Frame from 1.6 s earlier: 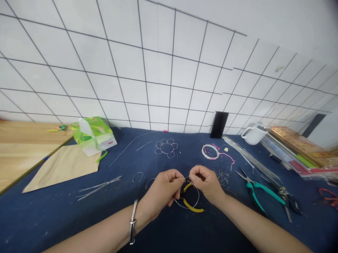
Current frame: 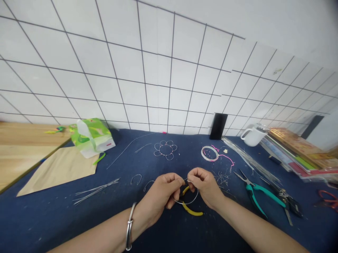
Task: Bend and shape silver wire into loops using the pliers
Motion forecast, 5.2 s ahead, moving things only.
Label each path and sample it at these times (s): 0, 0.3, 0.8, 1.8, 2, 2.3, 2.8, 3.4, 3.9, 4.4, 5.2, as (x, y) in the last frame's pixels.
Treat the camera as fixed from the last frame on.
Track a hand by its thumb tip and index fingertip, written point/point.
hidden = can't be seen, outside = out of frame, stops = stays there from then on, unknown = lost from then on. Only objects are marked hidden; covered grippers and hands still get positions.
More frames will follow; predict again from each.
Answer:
silver wire loop: (186, 193) (186, 191) (187, 191) (187, 189) (189, 192) (188, 193) (184, 192) (183, 192) (183, 192) (184, 190) (180, 184)
left hand: (183, 181)/(184, 187) (182, 183)/(184, 187) (183, 182)/(184, 188) (184, 180)/(184, 186) (184, 182)/(185, 188) (184, 180)/(184, 188) (178, 181)/(181, 182) (180, 186)/(182, 187) (180, 187)/(182, 186) (178, 190)/(186, 183) (176, 184)/(179, 179)
right hand: (190, 178)/(190, 181) (191, 178)/(190, 181) (191, 177)/(190, 181) (192, 177)/(192, 180) (191, 177)/(192, 181) (190, 175)/(189, 179) (188, 178)/(190, 183) (191, 178)/(190, 182) (191, 178)/(190, 181) (190, 180)/(191, 183) (196, 194)/(194, 196)

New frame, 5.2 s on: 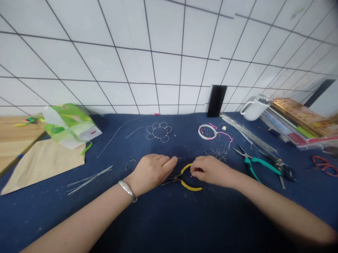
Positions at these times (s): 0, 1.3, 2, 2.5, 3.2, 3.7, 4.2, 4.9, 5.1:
silver wire loop: (177, 166) (183, 177) (185, 179) (187, 180) stops
left hand: (172, 166)/(176, 161) (181, 180)/(183, 177) (181, 179)/(181, 181) (183, 179)/(180, 183) (183, 179)/(181, 182) (183, 179)/(181, 182) (182, 177)/(180, 182) (183, 176)/(182, 178) (186, 173)/(189, 176)
right hand: (194, 173)/(193, 176) (194, 165)/(192, 168) (194, 166)/(193, 171) (196, 165)/(196, 171) (191, 168)/(188, 175) (190, 168)/(188, 176) (190, 169)/(186, 173) (191, 170)/(187, 173) (193, 172)/(193, 176)

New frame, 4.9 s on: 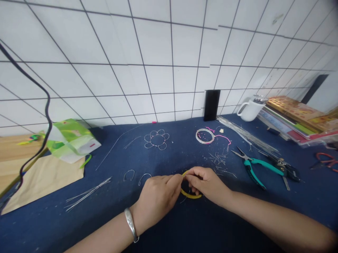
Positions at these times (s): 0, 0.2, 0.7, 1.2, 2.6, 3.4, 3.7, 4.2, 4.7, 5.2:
silver wire loop: (183, 188) (184, 190) (190, 194) (191, 194) (189, 193) (188, 193) (189, 194) (189, 198) (187, 191) (185, 186)
left hand: (179, 183)/(179, 185) (182, 180)/(185, 183) (185, 180)/(185, 186) (185, 182)/(185, 186) (186, 184)/(184, 188) (185, 184)/(183, 188) (185, 185)/(183, 189) (186, 186)/(184, 191) (183, 182)/(183, 186) (182, 188)/(187, 189)
right hand: (187, 177)/(184, 180) (189, 179)/(189, 183) (190, 181)/(190, 179) (191, 181)/(185, 178) (195, 182)/(192, 185) (195, 180)/(191, 185) (196, 182)/(191, 187) (196, 188)/(193, 191) (194, 184)/(188, 181) (198, 176)/(196, 181)

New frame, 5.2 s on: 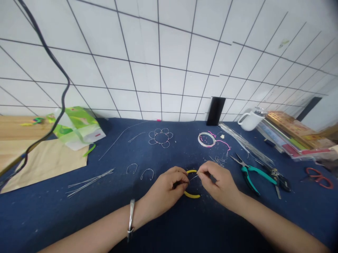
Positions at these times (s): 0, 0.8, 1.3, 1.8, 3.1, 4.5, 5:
silver wire loop: (190, 183) (188, 179) (184, 199) (173, 199) (176, 195) stops
left hand: (187, 185)/(191, 186) (184, 172)/(185, 178) (179, 189)/(182, 195) (174, 187)/(179, 192) (178, 196)/(181, 204) (175, 191)/(177, 203) (176, 192)/(176, 206)
right hand: (203, 175)/(201, 179) (214, 145)/(212, 144) (208, 143)/(209, 139) (206, 139)/(207, 135) (184, 189)/(182, 190) (180, 186)/(180, 189) (180, 188)/(180, 190)

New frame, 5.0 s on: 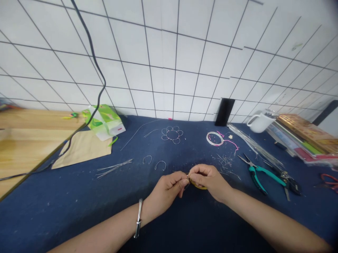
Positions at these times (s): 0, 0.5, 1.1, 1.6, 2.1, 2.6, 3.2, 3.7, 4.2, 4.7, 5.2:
silver wire loop: (187, 182) (182, 184) (171, 170) (165, 157) (163, 158) (184, 194) (183, 182) (172, 170) (176, 178) (187, 197) (190, 200)
yellow-handled pliers: (196, 184) (196, 184) (189, 177) (197, 166) stops
left hand: (188, 179)/(187, 191) (183, 173)/(186, 182) (165, 157)/(166, 163) (156, 149)/(159, 153) (155, 149)/(160, 154) (184, 181)/(187, 188) (178, 172)/(181, 180) (166, 161)/(170, 164) (173, 166)/(177, 172) (185, 182)/(187, 192) (186, 183)/(188, 193)
right hand: (192, 175)/(191, 178) (199, 168)/(196, 169) (192, 184)/(189, 173) (170, 196)/(168, 195) (165, 199)/(166, 201) (191, 169)/(189, 169) (188, 168)/(186, 170) (192, 200)/(188, 201) (196, 184)/(196, 187) (189, 175)/(190, 180) (189, 179)/(189, 181)

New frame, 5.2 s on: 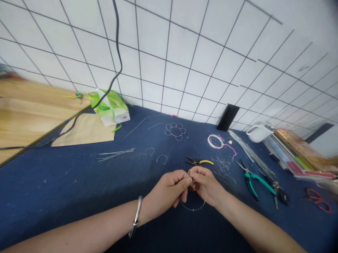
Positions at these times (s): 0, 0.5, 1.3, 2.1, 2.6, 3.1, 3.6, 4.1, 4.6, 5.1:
silver wire loop: (193, 195) (192, 193) (182, 182) (169, 189) (176, 196) (188, 199) (187, 199) (186, 191) (179, 196) (179, 197)
left hand: (191, 178)/(192, 188) (190, 176)/(190, 187) (183, 165)/(184, 172) (178, 176)/(175, 183) (184, 179)/(180, 186) (190, 179)/(189, 188) (189, 179)/(187, 187) (187, 175)/(184, 183) (185, 180)/(181, 189) (185, 181)/(181, 188)
right hand: (193, 175)/(193, 178) (192, 173)/(191, 177) (191, 177)/(188, 179) (192, 182)/(188, 181) (191, 180)/(190, 183) (194, 176)/(193, 179) (192, 177)/(191, 180) (190, 175)/(188, 178) (196, 190)/(194, 193) (195, 191)/(196, 194)

